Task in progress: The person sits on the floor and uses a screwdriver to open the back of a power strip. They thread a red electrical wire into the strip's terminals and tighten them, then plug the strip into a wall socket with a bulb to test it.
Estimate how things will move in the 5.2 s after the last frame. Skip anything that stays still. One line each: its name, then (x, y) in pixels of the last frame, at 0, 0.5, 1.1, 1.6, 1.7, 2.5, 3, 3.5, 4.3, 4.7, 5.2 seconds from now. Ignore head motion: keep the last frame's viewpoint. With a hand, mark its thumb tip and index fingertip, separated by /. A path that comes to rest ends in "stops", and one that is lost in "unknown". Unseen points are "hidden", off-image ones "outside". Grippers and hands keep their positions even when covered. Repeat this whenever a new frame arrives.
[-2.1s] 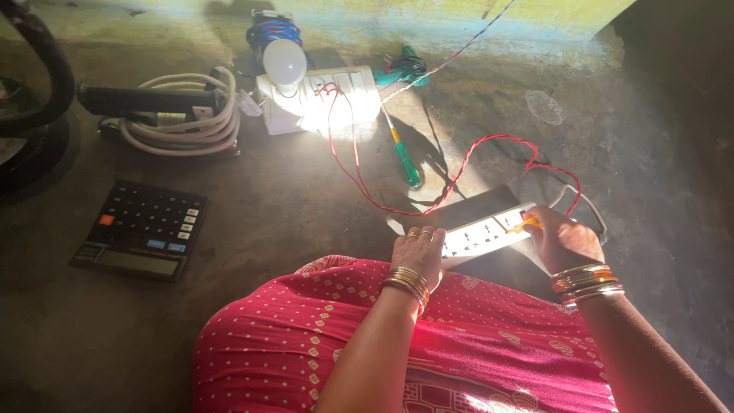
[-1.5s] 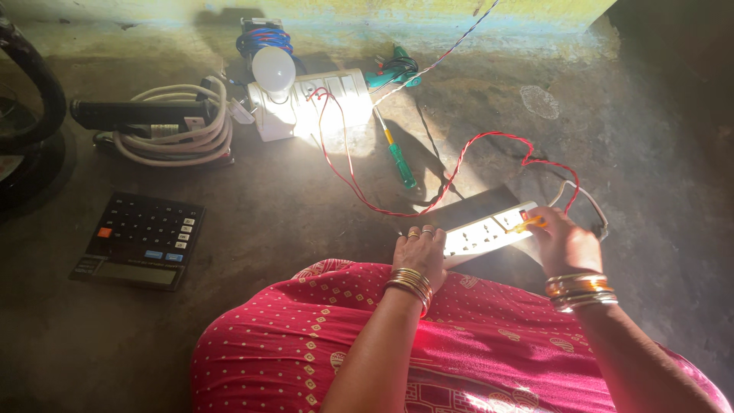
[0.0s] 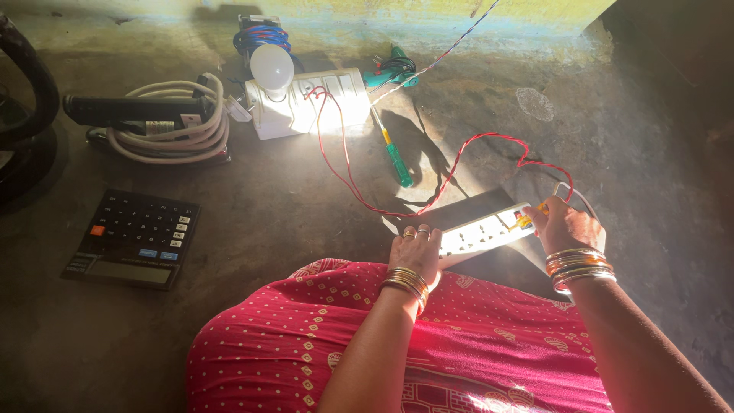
yellow tester screwdriver: (529, 217) (530, 211) (527, 211) (489, 220) (486, 220) (485, 227) (484, 238) (481, 239) (480, 247) (474, 242) (463, 246)
right hand: (524, 211)/(541, 220) (539, 208)/(551, 205) (528, 207)/(537, 203) (494, 219)/(501, 211) (493, 222)/(496, 211) (485, 226)/(496, 222) (493, 235)/(505, 232) (492, 240)/(480, 228) (495, 251)/(480, 239) (491, 237)/(486, 224) (471, 245)/(468, 231)

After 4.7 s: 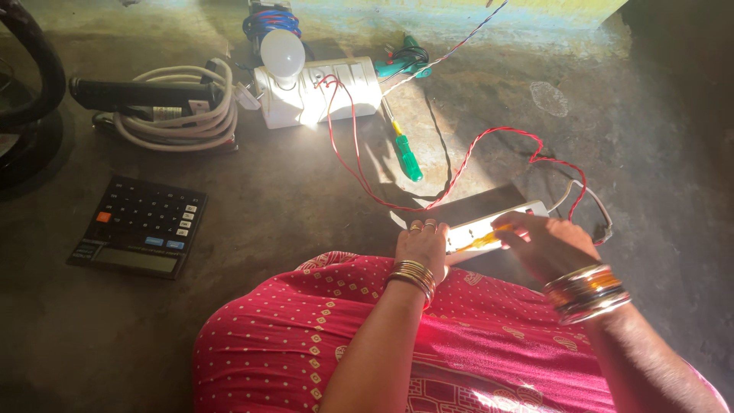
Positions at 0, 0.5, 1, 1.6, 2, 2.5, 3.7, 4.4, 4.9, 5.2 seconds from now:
white power strip: (484, 231) (482, 230) (482, 227) (489, 231) (502, 239) (502, 239) (502, 239) (502, 239) (478, 239) (470, 237)
yellow tester screwdriver: (484, 239) (472, 242) (466, 243) (473, 245) (486, 236) (486, 236) (484, 256) (472, 242) (430, 238) (424, 234)
left hand: (445, 267)/(443, 233) (445, 267)/(443, 231) (443, 269)/(442, 233) (433, 267)/(437, 220) (431, 276)/(424, 223) (508, 289)/(520, 227) (503, 253)/(501, 237) (492, 244)/(480, 233) (442, 269)/(437, 232) (435, 269)/(429, 234)
right hand: (502, 235)/(497, 221) (481, 242)/(478, 227) (473, 239)/(481, 229) (482, 236)/(495, 209) (549, 271)/(550, 263) (566, 269)/(554, 259) (543, 281)/(535, 264) (539, 279)/(530, 265) (541, 280)/(534, 265) (543, 275)/(543, 244)

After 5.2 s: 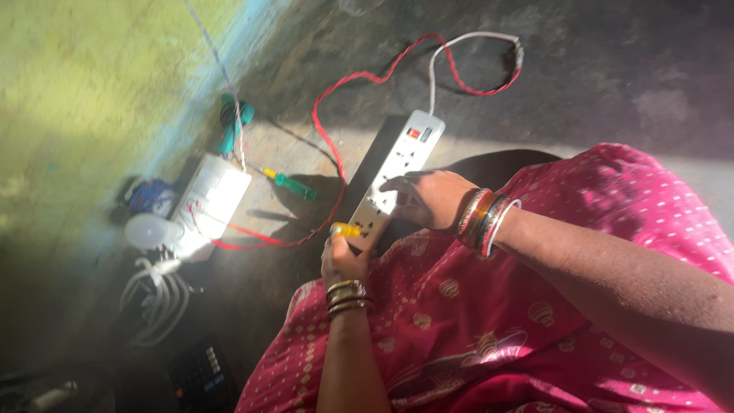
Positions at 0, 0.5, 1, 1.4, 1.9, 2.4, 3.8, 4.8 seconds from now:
white power strip: (395, 181) (398, 169) (394, 182) (398, 180) (416, 174) (416, 174) (416, 174) (400, 180)
yellow tester screwdriver: (347, 231) hidden hidden hidden hidden hidden (485, 162) (485, 162)
red twisted wire: (315, 112) (315, 112) (315, 112) (315, 112) (315, 112) (345, 147) (310, 105) (308, 140)
left hand: (374, 249)/(344, 232) (364, 245)/(345, 231) (373, 256)/(343, 231) (371, 251)/(343, 230) (253, 216)/(222, 248) (282, 204)/(281, 195) (266, 191)/(281, 191) (313, 209)/(318, 205)
right hand: (398, 213)/(381, 187) (353, 231)/(329, 222) (445, 161)/(439, 135) (451, 159)/(454, 144) (442, 186)/(421, 149) (435, 188)/(413, 152) (355, 250)/(326, 204) (405, 225)/(369, 207)

